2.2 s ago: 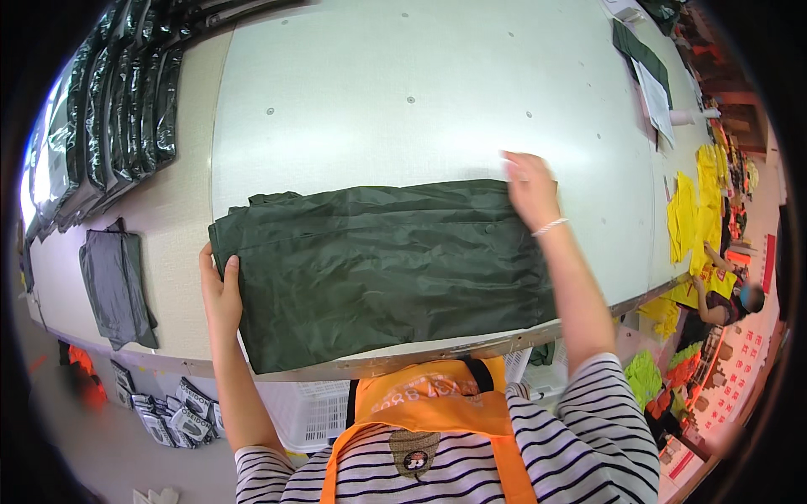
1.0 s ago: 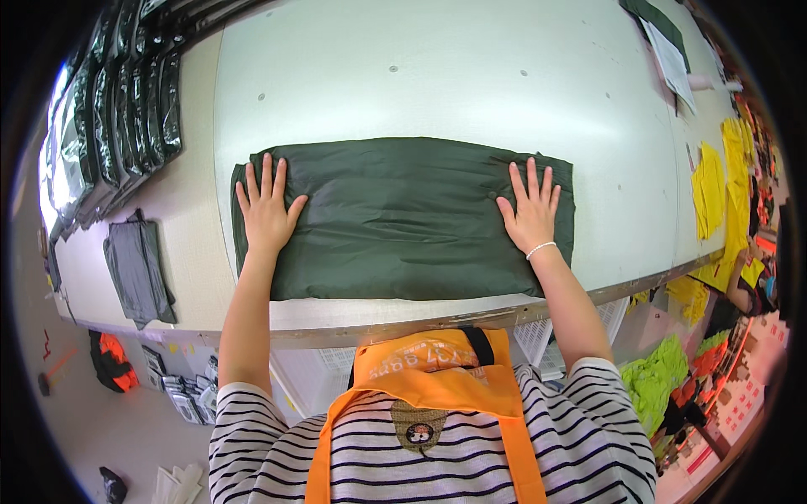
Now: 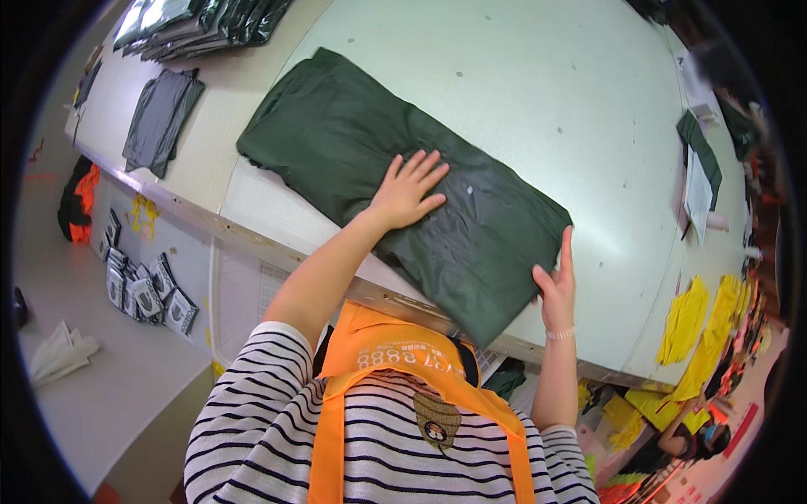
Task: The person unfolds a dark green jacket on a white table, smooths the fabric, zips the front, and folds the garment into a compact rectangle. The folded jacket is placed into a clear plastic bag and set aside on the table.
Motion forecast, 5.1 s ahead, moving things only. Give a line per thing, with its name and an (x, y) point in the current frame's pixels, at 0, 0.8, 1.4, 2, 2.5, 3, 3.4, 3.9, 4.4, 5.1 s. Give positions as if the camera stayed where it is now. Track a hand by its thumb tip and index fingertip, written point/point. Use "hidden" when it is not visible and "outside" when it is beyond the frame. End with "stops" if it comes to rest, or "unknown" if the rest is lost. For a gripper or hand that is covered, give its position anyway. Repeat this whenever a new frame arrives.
dark green jacket: (403, 195) (384, 190) (402, 237) (406, 158) (421, 191) (412, 192) (412, 252) (370, 178) (328, 146) (488, 169)
dark green packaging pouch with clear printed front: (161, 120) (161, 120) (161, 120) (161, 120) (161, 120) (161, 120) (161, 120) (161, 120) (161, 120) (327, 149)
left hand: (442, 201)/(448, 168) (429, 230)/(442, 224) (350, 295)/(339, 278) (336, 206)/(292, 162) (369, 241)/(353, 220) (383, 182)/(335, 154) (378, 292)/(346, 278) (356, 241)/(322, 223) (228, 149)/(223, 138) (380, 227)/(378, 198)
right hand: (537, 263)/(557, 232) (461, 183)/(474, 189) (472, 237)/(491, 223) (545, 166)/(544, 129) (503, 252)/(502, 254) (457, 182)/(496, 159) (442, 279)/(485, 238) (381, 221)/(391, 169) (337, 201)/(324, 158) (474, 216)/(492, 195)

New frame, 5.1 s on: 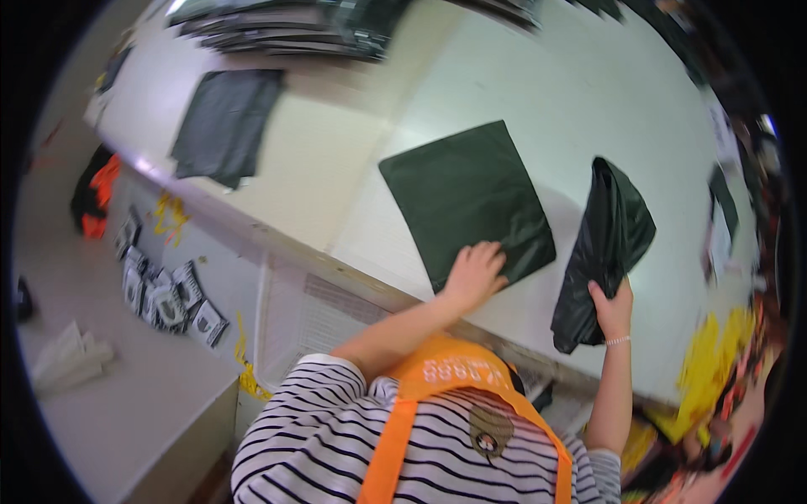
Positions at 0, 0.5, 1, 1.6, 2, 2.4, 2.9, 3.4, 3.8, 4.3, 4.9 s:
dark green jacket: (605, 246) (586, 338) (511, 320) (536, 285) (549, 318) (531, 312) (545, 308) (548, 297) (522, 287) (525, 286) (546, 259)
dark green packaging pouch with clear printed front: (467, 202) (496, 214) (526, 227) (552, 200) (527, 235) (501, 234) (596, 253) (599, 233) (560, 226) (566, 233) (574, 215)
left hand: (499, 280)/(501, 253) (508, 252)/(504, 246) (506, 265)/(501, 261) (485, 259)/(472, 263) (515, 324)/(501, 319) (558, 249)/(549, 238) (518, 314)/(539, 255) (517, 295)/(527, 268) (504, 289)/(504, 283) (516, 305)/(520, 286) (521, 270)/(528, 260)
right hand: (593, 284)/(604, 266) (572, 371)/(586, 348) (530, 345)/(523, 310) (549, 307)/(553, 282) (545, 293)/(549, 274) (516, 307)/(524, 296) (576, 273)/(587, 255) (581, 259)/(587, 244) (559, 272)/(559, 265) (554, 214)/(552, 199) (559, 337)/(552, 325)

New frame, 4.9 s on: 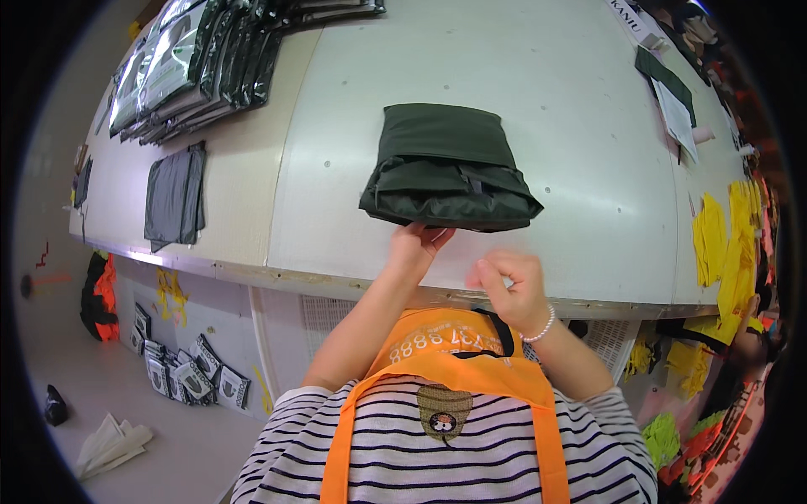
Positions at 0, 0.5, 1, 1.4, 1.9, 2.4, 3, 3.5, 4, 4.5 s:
dark green jacket: (450, 195) (500, 202) (513, 206) (517, 205) (534, 205) (523, 218) (519, 203) (541, 236) (541, 225) (519, 222)
dark green packaging pouch with clear printed front: (444, 139) (468, 146) (475, 155) (474, 153) (482, 165) (479, 169) (486, 180) (510, 202) (496, 214) (469, 240)
left hand: (426, 215)/(434, 204) (476, 223)/(522, 184) (478, 226)/(518, 199) (480, 223)/(525, 191) (495, 212)/(534, 193) (487, 234)/(520, 226) (501, 229)/(525, 213) (506, 246)/(533, 239) (513, 280)/(533, 255) (520, 289)/(524, 246)
right hand: (467, 257)/(461, 248) (470, 227)/(466, 216) (481, 232)/(476, 220) (490, 234)/(484, 225) (517, 245)/(519, 233) (541, 241)/(543, 239) (477, 275)/(477, 274) (509, 283)/(508, 283) (515, 292)/(518, 297) (533, 287)/(542, 283)

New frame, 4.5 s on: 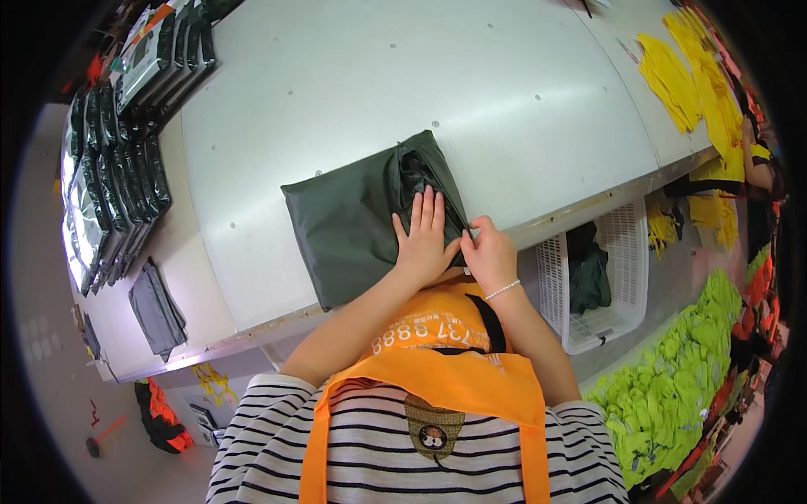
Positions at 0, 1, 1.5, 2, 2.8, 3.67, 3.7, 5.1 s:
dark green packaging pouch with clear printed front: (372, 224) (371, 217) (381, 223) (374, 213) (378, 221) (387, 220) (388, 219) (377, 135)
left hand: (456, 241)/(435, 196) (424, 188)/(419, 156) (426, 172)/(406, 155) (445, 195)/(437, 166) (406, 169)/(387, 139) (404, 157)/(389, 139) (403, 155)/(390, 139) (389, 111)/(372, 87)
right hand: (464, 234)/(471, 225) (433, 155)/(431, 151) (442, 161)/(446, 156) (442, 170)/(444, 171) (440, 169)/(440, 155) (411, 139)/(405, 130) (410, 137)/(403, 129) (440, 213)/(432, 209)

